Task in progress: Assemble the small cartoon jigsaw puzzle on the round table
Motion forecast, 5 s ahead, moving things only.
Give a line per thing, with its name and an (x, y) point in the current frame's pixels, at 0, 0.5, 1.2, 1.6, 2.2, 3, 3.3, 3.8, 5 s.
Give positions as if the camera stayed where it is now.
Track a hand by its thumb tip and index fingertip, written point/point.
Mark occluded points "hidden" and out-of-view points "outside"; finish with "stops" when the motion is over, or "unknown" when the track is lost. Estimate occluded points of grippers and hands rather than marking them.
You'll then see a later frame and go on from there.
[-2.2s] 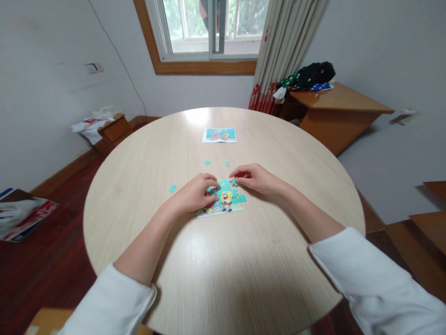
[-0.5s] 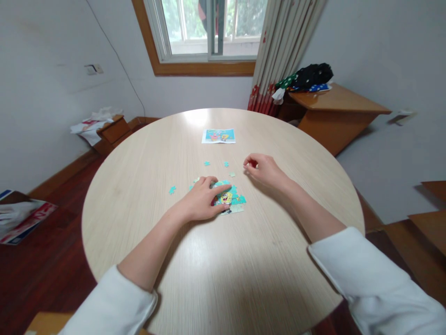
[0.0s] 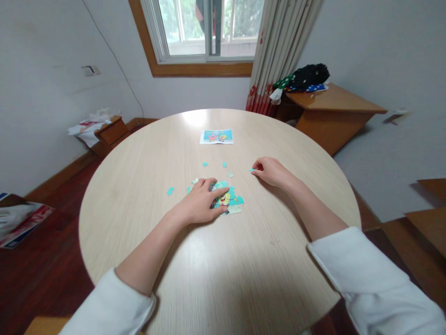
teal puzzle piece: (224, 166) (224, 166) (225, 166) (226, 171) (227, 182) (227, 185) hidden hidden hidden
right hand: (251, 172)/(253, 173) (248, 167)/(244, 167) (226, 168)/(223, 166) (223, 171)/(225, 168) (227, 183)/(227, 184) (230, 183)/(226, 182) (227, 178)/(228, 177) (232, 177)/(232, 174) (236, 181)/(233, 182)

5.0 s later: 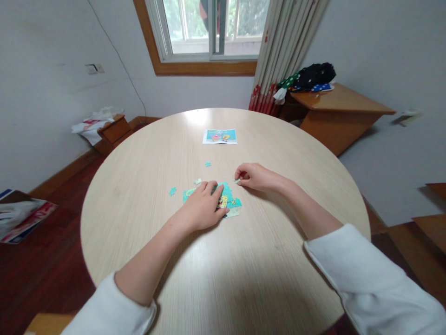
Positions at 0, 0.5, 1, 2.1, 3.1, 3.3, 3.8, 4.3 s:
pale puzzle piece: (237, 181) (233, 185) (235, 187) (233, 187) (238, 204) stops
right hand: (239, 182)/(236, 183) (234, 186)/(230, 184) (238, 187)/(233, 189) (234, 188)/(235, 187) (238, 205)/(236, 199) (238, 205)/(236, 200) (241, 202)/(240, 201) (235, 193)/(243, 192)

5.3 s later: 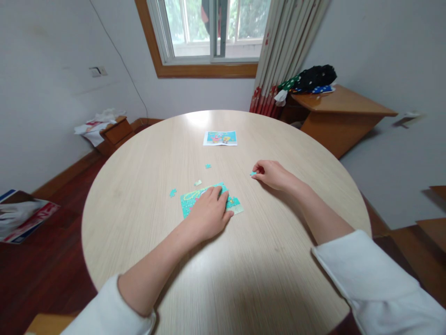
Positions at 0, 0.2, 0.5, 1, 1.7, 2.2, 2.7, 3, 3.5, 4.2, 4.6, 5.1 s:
teal puzzle piece: (173, 193) (173, 193) (173, 193) (173, 193) (175, 190) (176, 188) (177, 186) (180, 182) (203, 182) (224, 184) (229, 187) (230, 186)
left hand: (232, 211)/(228, 196) (224, 200)/(224, 199) (218, 196)/(223, 199) (169, 172)/(171, 175) (176, 193)/(176, 190) (178, 189)/(175, 188) (175, 189)/(178, 187) (180, 183)/(181, 183) (205, 182)/(204, 182) (211, 178)/(205, 178) (212, 181)/(206, 187) (208, 190)/(215, 193)
right hand: (252, 175)/(253, 175) (250, 176)/(250, 175) (249, 176)/(249, 175) (249, 175)/(248, 176) (248, 175)/(248, 176) (248, 175)/(248, 176) (248, 175)/(248, 176) (248, 175)/(247, 176) (243, 167)/(236, 169) (224, 184)/(218, 184) (228, 184)/(225, 185) (228, 184)/(227, 185)

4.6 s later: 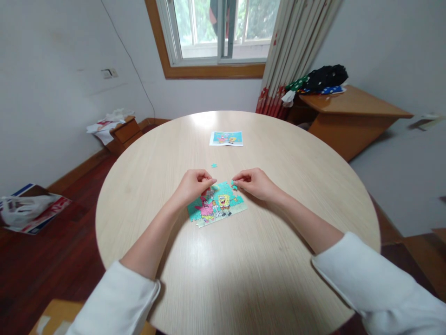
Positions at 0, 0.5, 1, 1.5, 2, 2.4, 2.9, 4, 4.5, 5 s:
teal puzzle piece: (234, 186) (235, 185) (238, 180) (256, 162) (243, 172) (233, 187) (232, 187) (234, 187) (233, 188) hidden
left hand: (217, 180)/(211, 185) (213, 189)/(220, 192) (215, 197)/(226, 197) (204, 184)/(216, 185) (192, 175)/(195, 175) (202, 184)/(201, 184) stops
right hand: (233, 184)/(230, 185) (233, 183)/(232, 185) (235, 177)/(236, 178) (255, 158)/(254, 159) (244, 171)/(241, 171) (233, 186)/(230, 188) (232, 186)/(230, 188) (239, 184)/(232, 188) (239, 184)/(232, 189) (260, 166)/(252, 168)

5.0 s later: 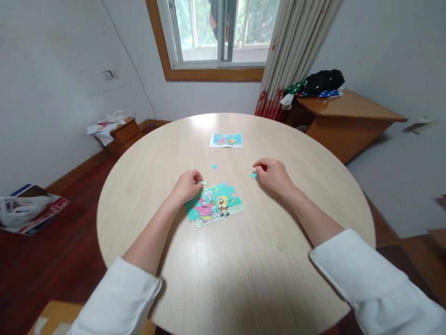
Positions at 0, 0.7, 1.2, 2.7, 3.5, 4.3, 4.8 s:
pale puzzle piece: (203, 182) (201, 179) (200, 176) (201, 173) (191, 175) (181, 196) (185, 228)
left hand: (200, 185)/(201, 183) (200, 182)/(202, 180) (198, 177)/(203, 179) (204, 173)/(204, 172) (194, 171)/(193, 171) (186, 186)/(181, 186) (185, 218)/(181, 221)
right hand: (259, 167)/(251, 170) (257, 172)/(251, 174) (258, 172)/(250, 174) (257, 172)/(251, 174) (257, 172)/(251, 174) (240, 178)/(234, 176) (223, 209)/(218, 191)

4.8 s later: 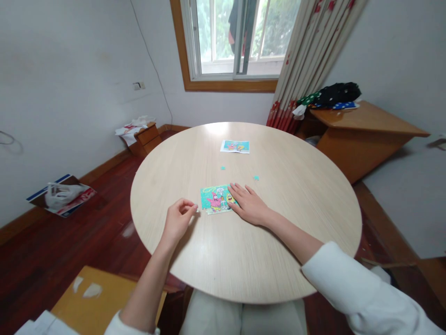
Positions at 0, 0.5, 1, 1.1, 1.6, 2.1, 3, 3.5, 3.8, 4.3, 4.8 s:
partly assembled cartoon jigsaw puzzle: (223, 198) (235, 214) stops
pale puzzle piece: (197, 213) (209, 229) (210, 231) (210, 231) (209, 225) (210, 229) (215, 231) stops
left hand: (197, 206)/(194, 208) (209, 222)/(208, 225) (210, 225)/(211, 227) (210, 225)/(211, 226) (206, 226)/(209, 225) (209, 226)/(209, 229) (215, 226)/(214, 230) (215, 227)/(216, 231) (215, 227)/(215, 232) stops
right hand: (228, 203)/(226, 189) (242, 221)/(240, 203) stops

